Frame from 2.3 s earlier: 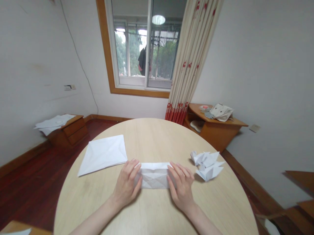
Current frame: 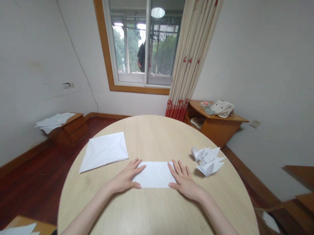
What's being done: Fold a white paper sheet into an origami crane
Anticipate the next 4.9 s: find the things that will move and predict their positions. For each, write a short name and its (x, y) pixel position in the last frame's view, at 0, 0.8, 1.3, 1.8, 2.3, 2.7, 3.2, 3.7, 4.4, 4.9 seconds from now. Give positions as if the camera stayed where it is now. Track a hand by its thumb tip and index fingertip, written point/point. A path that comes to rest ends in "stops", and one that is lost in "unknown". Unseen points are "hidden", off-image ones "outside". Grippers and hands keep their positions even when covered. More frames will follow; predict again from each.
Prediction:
white paper sheet: (155, 174) (154, 174) (154, 174) (153, 173) (153, 174) (154, 173) (154, 169) (154, 172) (155, 174) (155, 182)
left hand: (143, 188)/(146, 166) (135, 188)/(141, 163) (137, 189)/(141, 163) (142, 186)/(141, 159) (143, 189)/(144, 160) (145, 189)/(145, 158) (142, 171)/(144, 155) (141, 171)/(145, 159) (140, 169)/(149, 171) (145, 183)/(150, 172)
right hand: (170, 183)/(168, 164) (176, 182)/(171, 163) (178, 183)/(171, 163) (164, 182)/(164, 161) (162, 188)/(163, 161) (162, 187)/(164, 159) (166, 173)/(167, 155) (169, 171)/(165, 156) (174, 178)/(166, 174) (171, 181)/(170, 187)

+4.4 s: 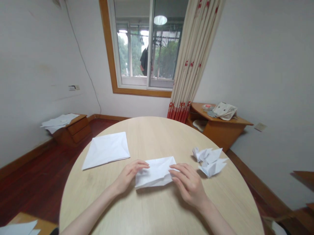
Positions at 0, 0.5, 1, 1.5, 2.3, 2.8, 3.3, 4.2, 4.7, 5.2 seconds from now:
white paper sheet: (156, 172) (156, 182) (155, 185) (156, 182) (156, 176) stops
left hand: (141, 167)/(150, 170) (146, 182)/(151, 171) (145, 180)/(149, 170) (146, 184)/(151, 175) (145, 207)/(153, 175) (141, 196)/(148, 189) (141, 187)/(145, 188) (141, 169)/(146, 166) (141, 168)/(146, 161) (147, 173)/(148, 158)
right hand: (175, 177)/(168, 173) (172, 180)/(171, 186) (166, 188)/(161, 189) (161, 192)/(158, 176) (171, 186)/(154, 178) (162, 211)/(157, 181) (173, 204)/(165, 190) (176, 175)/(171, 171) (173, 173)/(166, 164) (168, 173)/(163, 160)

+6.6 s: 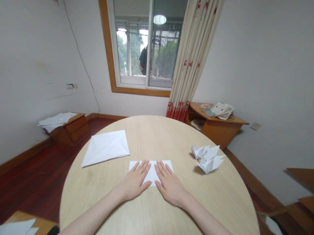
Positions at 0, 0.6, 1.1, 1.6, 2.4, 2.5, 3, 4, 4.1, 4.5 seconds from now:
left hand: (151, 182)/(152, 166) (147, 185)/(150, 166) (141, 186)/(147, 166) (135, 187)/(142, 164) (136, 190)/(140, 161) (136, 189)/(141, 160) (136, 180)/(143, 158) (141, 169)/(142, 153) (138, 166)/(142, 152) (130, 157)/(144, 158)
right hand: (156, 181)/(154, 166) (158, 180)/(154, 166) (165, 179)/(160, 166) (173, 180)/(167, 163) (170, 180)/(167, 161) (166, 180)/(167, 161) (166, 180)/(166, 158) (172, 167)/(171, 152) (174, 167)/(170, 154) (181, 169)/(172, 164)

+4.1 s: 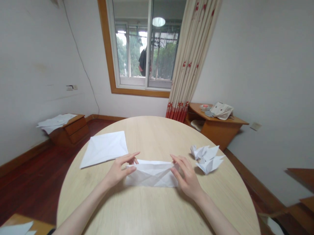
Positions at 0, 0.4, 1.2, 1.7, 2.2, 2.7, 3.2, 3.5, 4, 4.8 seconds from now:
white paper sheet: (152, 174) (152, 174) (153, 192) (153, 192) (153, 191) (154, 187) (155, 184) (155, 183) (155, 183) (155, 171)
left hand: (137, 167)/(140, 153) (129, 158)/(143, 158) (145, 185)/(148, 177) (142, 182)/(148, 176) (142, 176)/(146, 175) (142, 179)/(146, 177) (145, 179)/(150, 182) (146, 189)/(151, 182) (140, 207)/(145, 188) (144, 181)/(141, 184)
right hand: (173, 168)/(169, 155) (180, 169)/(171, 164) (163, 180)/(161, 181) (162, 191)/(155, 185) (162, 188)/(155, 178) (164, 178)/(157, 171) (169, 178)/(158, 177) (166, 184)/(158, 178) (170, 211)/(162, 187) (169, 180)/(174, 185)

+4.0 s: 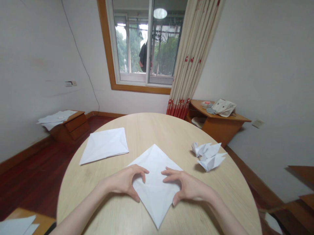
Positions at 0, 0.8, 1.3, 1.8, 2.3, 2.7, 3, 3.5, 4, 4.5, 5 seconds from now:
white paper sheet: (156, 180) (155, 168) (155, 163) (154, 162) (155, 160) (153, 160) (153, 161) (152, 161) (152, 160) (152, 160) (149, 161)
left hand: (140, 204)/(145, 184) (144, 178)/(141, 181) (141, 163)/(144, 162) (145, 168)/(143, 154) (145, 165)/(143, 152) (146, 163)/(147, 154) (147, 166)/(151, 162) (148, 173)/(154, 165) (150, 178)/(154, 167) (151, 179)/(154, 167) (148, 173)/(150, 169)
right hand: (170, 207)/(162, 184) (169, 178)/(174, 182) (171, 165)/(167, 161) (169, 162)/(168, 154) (171, 159)/(170, 156) (164, 167)/(157, 161) (162, 168)/(155, 160) (165, 172)/(155, 165) (161, 174)/(154, 165) (158, 179)/(153, 166) (167, 170)/(160, 163)

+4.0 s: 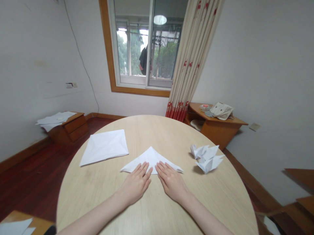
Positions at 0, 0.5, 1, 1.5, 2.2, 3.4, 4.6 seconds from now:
white paper sheet: (152, 162) (152, 162) (149, 163) (148, 163) (148, 163) (153, 161) (159, 161)
left hand: (150, 179)/(153, 169) (150, 181)/(153, 168) (148, 175)/(149, 171) (153, 173)/(155, 167) (153, 173)/(156, 166) (147, 168)/(154, 163) (138, 173)/(139, 161)
right hand: (160, 176)/(153, 167) (157, 181)/(153, 168) (166, 171)/(159, 164) (173, 165)/(175, 171) (175, 168)/(177, 173) (160, 176)/(156, 165) (166, 171)/(162, 164)

